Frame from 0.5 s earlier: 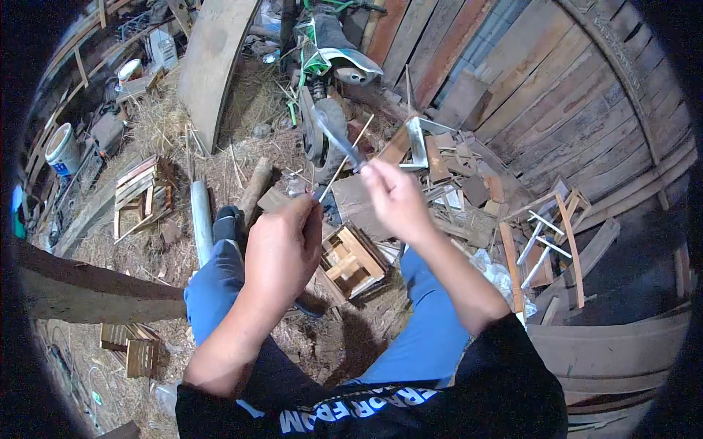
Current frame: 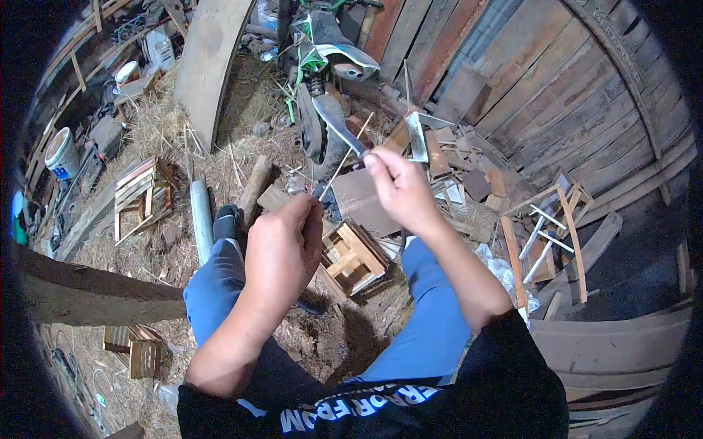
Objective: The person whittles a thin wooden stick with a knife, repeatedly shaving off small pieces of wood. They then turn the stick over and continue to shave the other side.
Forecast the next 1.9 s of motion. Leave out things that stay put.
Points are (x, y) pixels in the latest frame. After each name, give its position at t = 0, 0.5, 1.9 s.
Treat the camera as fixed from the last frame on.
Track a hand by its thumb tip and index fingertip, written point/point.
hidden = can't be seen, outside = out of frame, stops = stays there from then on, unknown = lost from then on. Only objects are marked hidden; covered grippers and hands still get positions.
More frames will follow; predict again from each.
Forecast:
knife with metal blade: (349, 138) (348, 136) (318, 170)
right hand: (367, 161)/(370, 169) (363, 169)/(364, 177) (346, 185)/(350, 189)

